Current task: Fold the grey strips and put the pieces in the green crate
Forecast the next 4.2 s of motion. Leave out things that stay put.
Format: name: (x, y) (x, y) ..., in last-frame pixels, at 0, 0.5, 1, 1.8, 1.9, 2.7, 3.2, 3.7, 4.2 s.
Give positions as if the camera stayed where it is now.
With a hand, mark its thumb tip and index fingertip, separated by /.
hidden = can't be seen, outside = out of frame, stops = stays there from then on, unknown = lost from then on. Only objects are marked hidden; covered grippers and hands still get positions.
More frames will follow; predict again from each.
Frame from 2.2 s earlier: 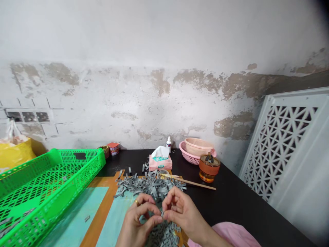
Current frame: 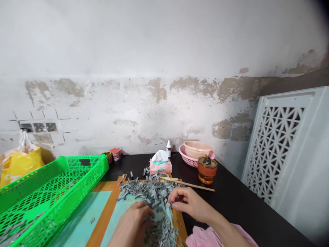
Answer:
small grey strip: (169, 204) (166, 210) (159, 216) (163, 221) (163, 222) (164, 220) (161, 220) (162, 217) (161, 215)
left hand: (150, 223)/(154, 221) (158, 215)/(158, 217) (159, 213)/(156, 212) (163, 218)/(163, 218) (164, 218)/(163, 218) (161, 215)/(159, 215) (162, 217)/(160, 216) (164, 215)/(162, 217) (162, 214)/(160, 215)
right hand: (172, 207)/(171, 206) (166, 211)/(168, 209) (161, 218)/(162, 215) (163, 225)/(165, 221) (164, 227)/(164, 218) (167, 221)/(163, 216) (163, 223)/(164, 221) (160, 217)/(164, 217) (160, 214)/(163, 213)

